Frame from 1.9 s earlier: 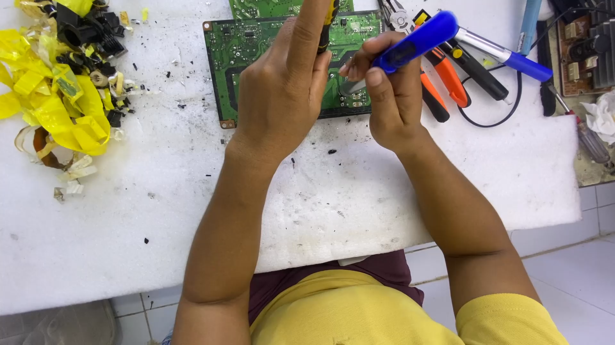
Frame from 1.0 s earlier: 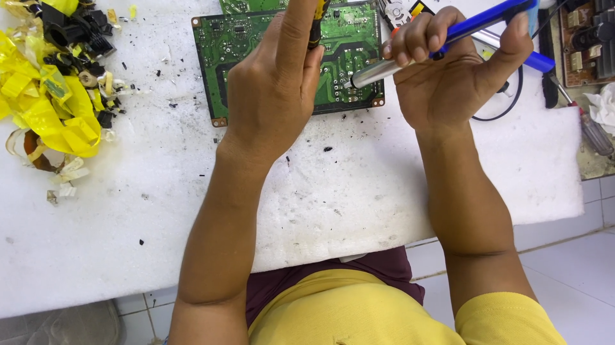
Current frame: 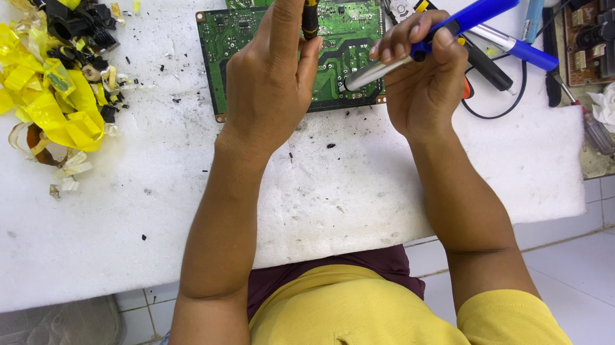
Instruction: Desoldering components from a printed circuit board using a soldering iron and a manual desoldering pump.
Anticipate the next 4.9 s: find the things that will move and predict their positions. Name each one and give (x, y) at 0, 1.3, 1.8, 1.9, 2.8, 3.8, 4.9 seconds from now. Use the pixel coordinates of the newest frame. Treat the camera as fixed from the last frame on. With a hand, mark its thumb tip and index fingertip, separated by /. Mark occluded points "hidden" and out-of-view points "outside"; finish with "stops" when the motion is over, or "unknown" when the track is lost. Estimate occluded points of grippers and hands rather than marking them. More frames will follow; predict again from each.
large blue and silver desoldering pump: (423, 46) (426, 24) (450, 41) (451, 43) (435, 50) (408, 54) (462, 31)
black and yellow screwdriver: (310, 21) (272, 20) (290, 19) (303, 23) (309, 23) (311, 23) (263, 12)
left hand: (320, 38)/outside (293, 24)/outside (312, 33)/outside (321, 37)/outside (319, 34)/outside (321, 34)/outside (277, 20)/outside
right hand: (438, 33)/(416, 41) (445, 13)/(428, 11) (547, 51)/(432, 54) (548, 47)/(439, 58) (458, 38)/(423, 54) (402, 64)/(381, 50) (569, 23)/(468, 33)

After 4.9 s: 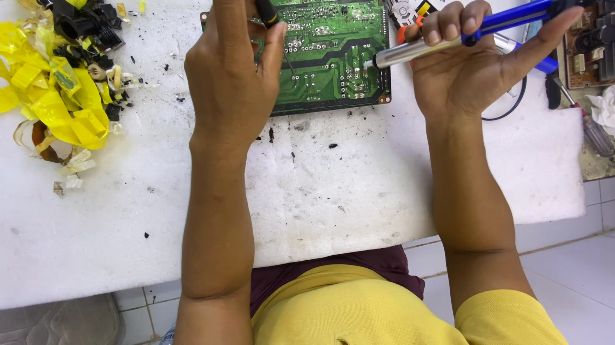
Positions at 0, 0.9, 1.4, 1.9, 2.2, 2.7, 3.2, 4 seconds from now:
large blue and silver desoldering pump: (463, 34) (396, 18) (365, 11) (351, 8) (343, 7) (376, 3) (374, 4) (371, 7)
black and yellow screwdriver: (268, 14) outside (255, 5) (254, 2) outside outside outside (272, 1)
left hand: (281, 22)/outside (256, 7)/outside (269, 13)/outside (270, 14)/outside (268, 14)/outside (263, 11)/outside (279, 12)/outside (286, 13)/outside

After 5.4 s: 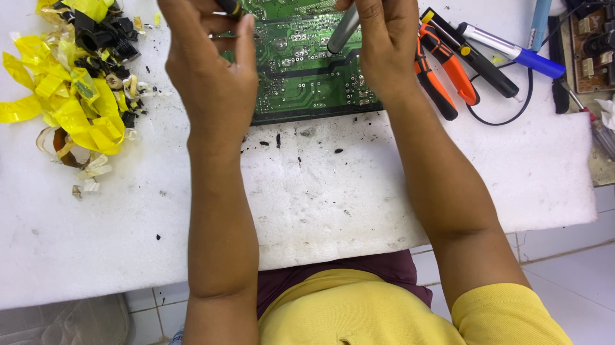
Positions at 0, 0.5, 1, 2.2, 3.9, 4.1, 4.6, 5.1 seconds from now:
large blue and silver desoldering pump: (348, 23) (335, 26) (372, 26) (339, 28) (297, 24) (259, 36) (237, 12) (249, 17)
black and yellow screwdriver: (232, 8) (219, 17) (226, 16) (232, 18) (346, 51) (306, 23) hidden hidden
left hand: (247, 16)/outside (232, 24)/(195, 0) (238, 23)/outside (244, 24)/outside (333, 76)/(323, 54) (307, 50)/(297, 34) (254, 23)/outside (271, 23)/outside
right hand: outside (341, 3)/outside outside/(371, 14) (376, 1)/(346, 17) (285, 63)/(284, 35) (301, 70)/(280, 43) unknown

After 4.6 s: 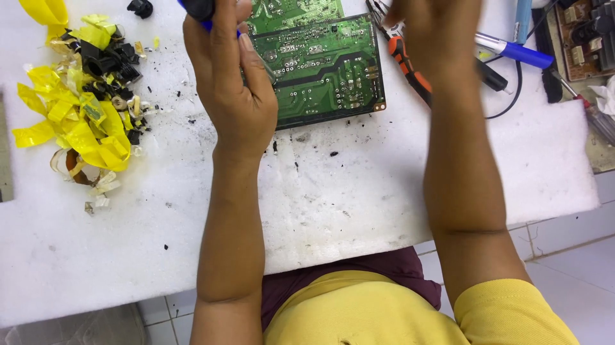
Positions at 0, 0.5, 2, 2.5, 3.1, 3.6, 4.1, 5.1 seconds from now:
large blue and silver desoldering pump: (223, 29) (235, 32) (236, 29) (251, 32) (196, 33) (203, 28) (210, 27) (172, 52)
light blue soldering iron: (523, 19) (525, 13) hidden hidden (450, 12) (338, 15) (347, 21) (369, 34)
left hand: (240, 37)/outside (258, 36)/outside (259, 32)/outside (269, 38)/outside (203, 34)/(187, 10) (213, 29)/(203, 8) (224, 30)/(215, 9) (122, 61)/(199, 44)

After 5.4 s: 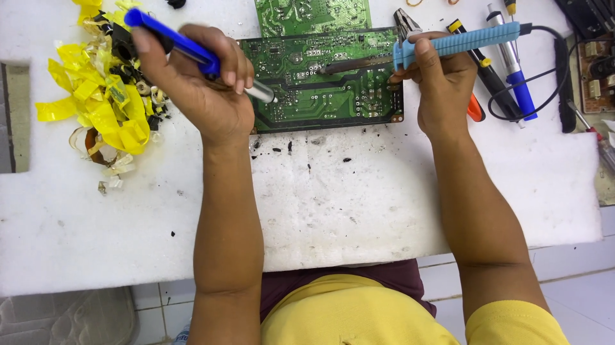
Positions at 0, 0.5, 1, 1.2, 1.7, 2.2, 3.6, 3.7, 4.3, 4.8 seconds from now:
large blue and silver desoldering pump: (204, 59) (202, 55) (219, 43) (224, 42) (274, 33) (245, 35) (202, 52) (205, 45) (225, 40) (235, 39)
light blue soldering iron: (421, 51) (405, 59) (401, 63) (403, 63) (414, 56) (404, 58) (428, 45) (423, 46) (410, 52) (412, 54)
left hand: (145, 41)/(222, 49) (177, 30)/outside (200, 31)/(213, 28) (210, 30)/(219, 26) (288, 29)/(284, 7) (246, 27)/(243, 7) (185, 36)/(188, 18) (196, 32)/(191, 15) (232, 30)/(219, 17) (244, 29)/(232, 14)
right hand: (420, 41)/(409, 40) (407, 51)/(396, 48) (394, 57)/(387, 53) (396, 57)/(388, 53) (415, 47)/(405, 42) (404, 52)/(396, 47) (444, 34)/(450, 31) (441, 34)/(445, 33) (424, 40)/(429, 44) (426, 40)/(430, 42)

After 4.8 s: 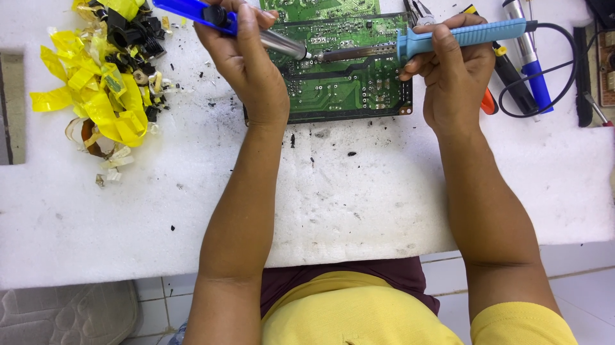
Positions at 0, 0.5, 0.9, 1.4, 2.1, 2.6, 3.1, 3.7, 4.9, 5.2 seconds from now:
large blue and silver desoldering pump: (235, 25) (244, 23) (190, 49) (198, 39) (231, 25) (263, 24) (212, 25) (233, 22) (180, 40) (169, 33)
light blue soldering iron: (423, 42) (428, 40) (416, 47) (414, 51) (414, 55) (413, 56) (410, 56) (416, 62) (406, 63) (393, 68)
left hand: (245, 14)/outside (252, 15)/outside (121, 30)/(205, 46) (177, 23)/(184, 8) (236, 19)/outside (283, 17)/(281, 7) (216, 10)/outside (249, 10)/outside (154, 21)/(189, 11) (157, 21)/(172, 21)
right hand: (439, 27)/(443, 29) (447, 24)/(448, 23) (432, 31)/(436, 28) (428, 37)/(434, 32) (426, 44)/(435, 36) (424, 45)/(434, 37) (423, 48)/(431, 40) (428, 49)/(435, 42) (420, 54)/(430, 45) (411, 65)/(416, 53)

